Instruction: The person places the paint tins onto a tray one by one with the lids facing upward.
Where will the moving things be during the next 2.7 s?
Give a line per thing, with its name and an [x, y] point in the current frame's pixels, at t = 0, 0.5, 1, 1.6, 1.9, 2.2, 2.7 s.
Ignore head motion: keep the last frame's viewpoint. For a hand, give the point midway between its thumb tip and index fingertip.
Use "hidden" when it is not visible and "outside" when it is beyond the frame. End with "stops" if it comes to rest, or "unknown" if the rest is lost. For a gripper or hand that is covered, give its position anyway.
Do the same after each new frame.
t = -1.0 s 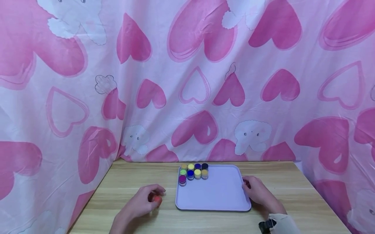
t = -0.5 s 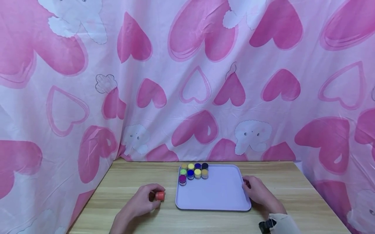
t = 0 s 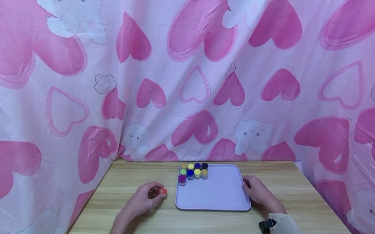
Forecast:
small red-orange paint tin: [163, 192] [166, 189] [175, 181] [186, 176] [189, 178] stops
left hand: [164, 194] [167, 188] [178, 181] [191, 177] [193, 179] [193, 183] [192, 183]

